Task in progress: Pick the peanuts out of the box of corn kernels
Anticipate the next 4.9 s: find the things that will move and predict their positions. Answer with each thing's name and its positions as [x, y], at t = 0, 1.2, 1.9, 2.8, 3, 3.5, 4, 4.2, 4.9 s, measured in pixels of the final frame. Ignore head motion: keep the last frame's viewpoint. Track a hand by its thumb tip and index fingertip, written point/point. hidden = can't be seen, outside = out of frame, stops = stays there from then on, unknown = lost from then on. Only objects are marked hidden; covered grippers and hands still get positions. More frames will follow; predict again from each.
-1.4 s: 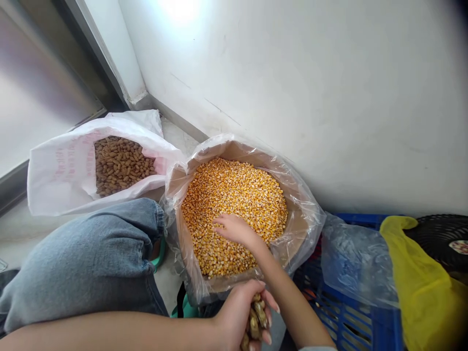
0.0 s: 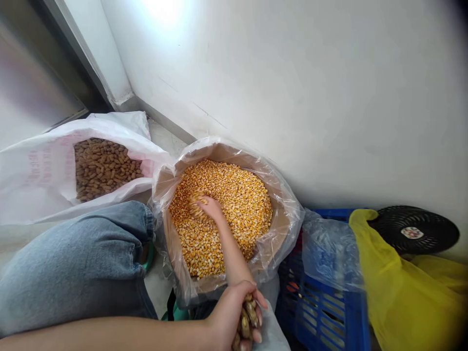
handful of peanuts in shells: [247, 321] [242, 308] [241, 307] [236, 289] [236, 294] [237, 304] stops
single peanut in shell: hidden hidden [205, 209] [251, 289] [243, 296] hidden hidden hidden hidden
left hand: [249, 285]/[264, 305] [246, 274]/[259, 293] [245, 273]/[255, 292] [235, 257]/[244, 275] [237, 260]/[244, 280] [238, 271]/[249, 290] stops
right hand: [197, 203]/[201, 199] [205, 196]/[202, 199] [204, 213]/[202, 210] [256, 296]/[251, 287] [254, 310]/[245, 296] [248, 199]/[246, 197] [226, 192]/[221, 192] [213, 201]/[209, 199] [240, 198]/[237, 197]

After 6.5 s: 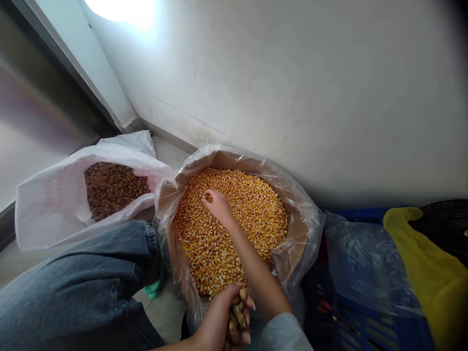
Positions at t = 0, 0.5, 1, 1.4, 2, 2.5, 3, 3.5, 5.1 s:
handful of peanuts in shells: [237, 317] [239, 306] [238, 311] [138, 310] hidden hidden hidden hidden hidden
single peanut in shell: [208, 198] [239, 335] [230, 326] hidden hidden hidden hidden hidden hidden
left hand: [238, 281]/[252, 304] [241, 277]/[251, 297] [244, 275]/[253, 290] [167, 243]/[166, 252] [111, 184]/[119, 181] [235, 175]/[234, 173] [266, 201]/[273, 202] [265, 218]/[269, 216] unknown
right hand: [205, 199]/[203, 197] [245, 347]/[239, 337] [280, 332]/[273, 316] unknown

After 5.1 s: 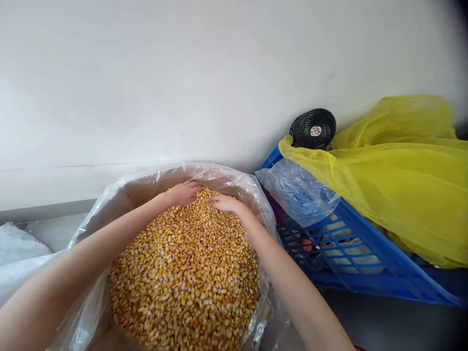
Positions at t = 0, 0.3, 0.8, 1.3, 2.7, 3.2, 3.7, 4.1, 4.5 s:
right hand: [209, 207]/[205, 205] [209, 206]/[210, 207] [194, 248]/[195, 249] [211, 208]/[209, 209] [204, 225]/[203, 226] [198, 252]/[194, 254] [233, 187]/[230, 198] [227, 207]/[227, 206] [225, 197]/[222, 202]

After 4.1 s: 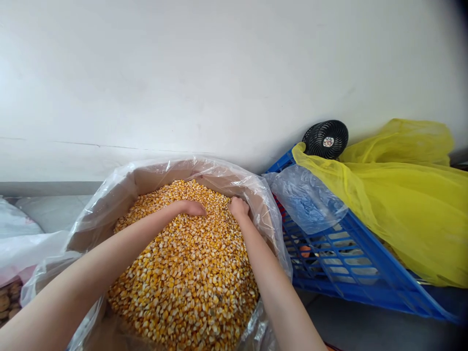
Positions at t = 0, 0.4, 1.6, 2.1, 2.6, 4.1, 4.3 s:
left hand: [207, 216]/[207, 218] [204, 202]/[204, 205] [208, 192]/[208, 192] [201, 201]/[200, 208] [195, 224]/[191, 232] [212, 232]/[215, 230] [216, 234]/[218, 234]
right hand: [231, 205]/[230, 204] [230, 195]/[226, 199] [223, 204]/[217, 198] unknown

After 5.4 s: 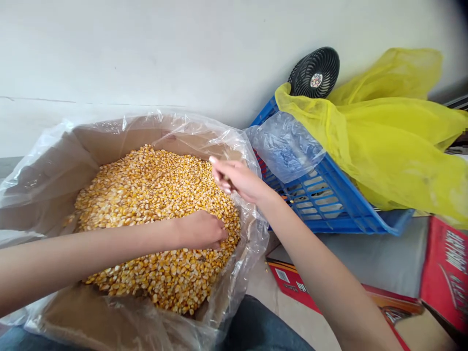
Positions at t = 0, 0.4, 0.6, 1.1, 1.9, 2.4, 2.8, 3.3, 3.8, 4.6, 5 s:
handful of peanuts in shells: [227, 179] hidden hidden hidden [208, 232] [210, 211] [114, 225] hidden hidden hidden hidden
single peanut in shell: hidden [195, 190] [190, 177] hidden hidden hidden hidden hidden hidden hidden hidden
left hand: [221, 248]/[220, 244] [213, 183]/[202, 192] [198, 166]/[194, 174] [179, 161]/[186, 162] [183, 165]/[189, 168] [148, 181]/[171, 181] outside outside [156, 158]/[156, 156] [187, 161]/[186, 163] [186, 167]/[185, 172]
right hand: [213, 160]/[223, 183] [209, 276]/[208, 287] [210, 281]/[213, 288] [158, 273]/[172, 284] [210, 219]/[200, 226] [200, 197]/[201, 203] [95, 204]/[88, 214] outside [209, 160]/[210, 159] [190, 164]/[190, 165] [187, 170]/[186, 173]

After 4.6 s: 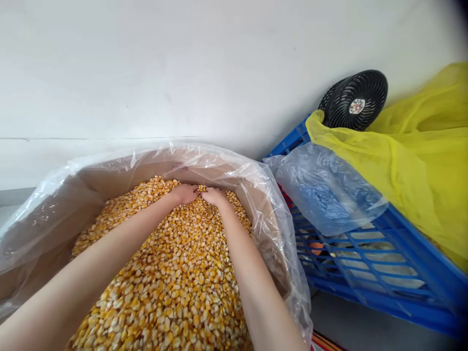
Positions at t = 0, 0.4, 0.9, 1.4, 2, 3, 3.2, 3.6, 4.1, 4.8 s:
left hand: [199, 191]/[198, 191] [197, 199]/[196, 202] [194, 209]/[192, 215] [190, 230]/[192, 236] [178, 275]/[188, 259] [186, 276]/[194, 260] [186, 275]/[194, 259] stops
right hand: [202, 193]/[202, 192] [199, 200]/[198, 202] unknown

